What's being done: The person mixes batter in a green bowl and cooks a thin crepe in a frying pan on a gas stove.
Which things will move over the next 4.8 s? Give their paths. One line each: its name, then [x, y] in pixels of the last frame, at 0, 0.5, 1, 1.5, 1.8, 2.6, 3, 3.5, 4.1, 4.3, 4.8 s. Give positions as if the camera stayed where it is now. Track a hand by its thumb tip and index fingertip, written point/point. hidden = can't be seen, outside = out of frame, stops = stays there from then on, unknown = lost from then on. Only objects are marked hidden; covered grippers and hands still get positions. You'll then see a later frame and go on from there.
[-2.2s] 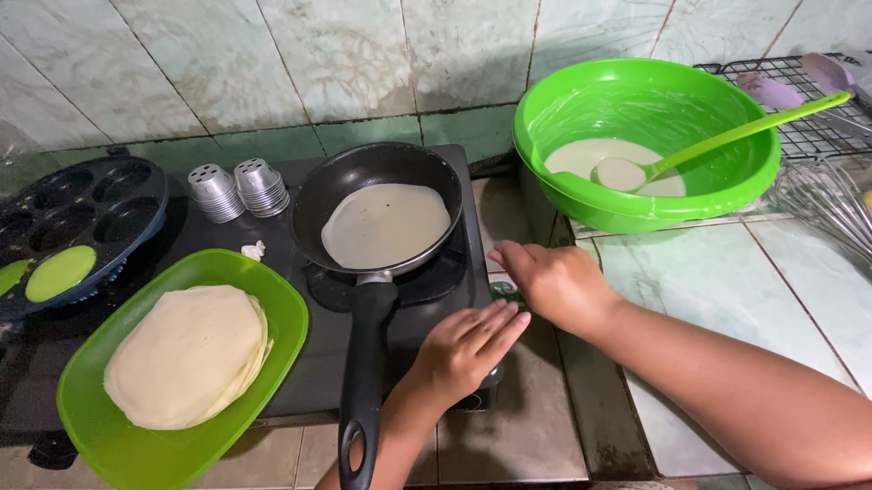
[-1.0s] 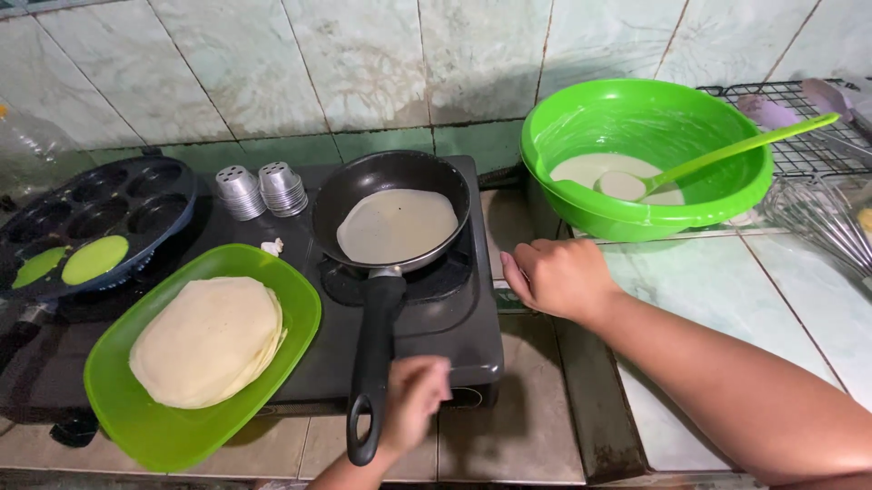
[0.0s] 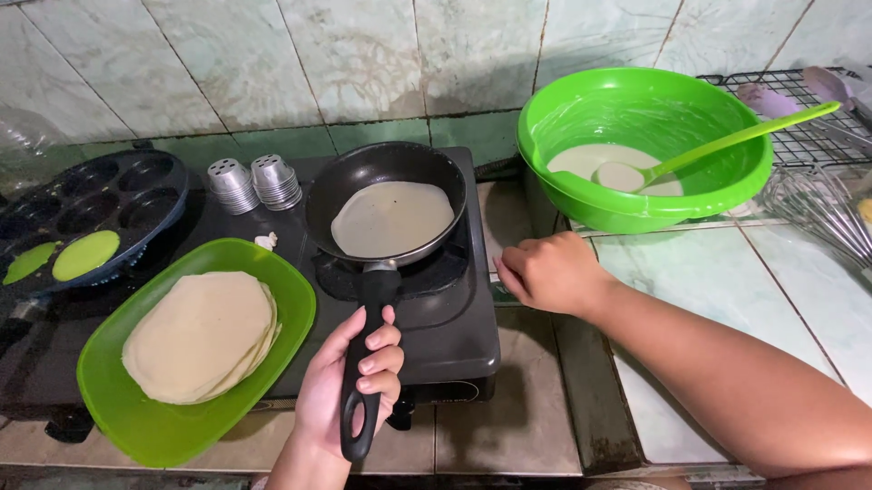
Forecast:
right hand: [501, 266]/[524, 272] [492, 301]/[516, 298] [489, 298]/[506, 291] stops

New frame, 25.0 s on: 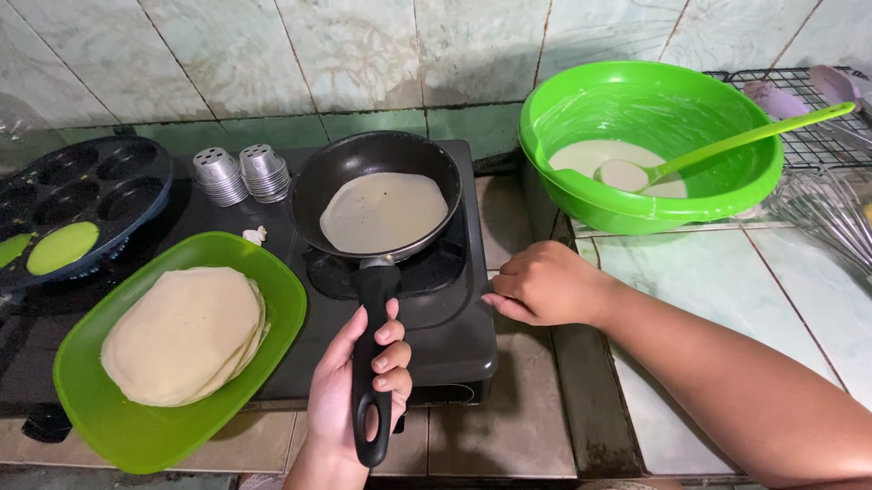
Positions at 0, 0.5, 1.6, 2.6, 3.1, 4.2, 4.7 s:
right hand: [490, 303]/[517, 297] [489, 302]/[517, 296] [488, 303]/[515, 298] [487, 303]/[512, 296] [488, 303]/[516, 298] [490, 300]/[515, 292] [492, 295]/[505, 283]

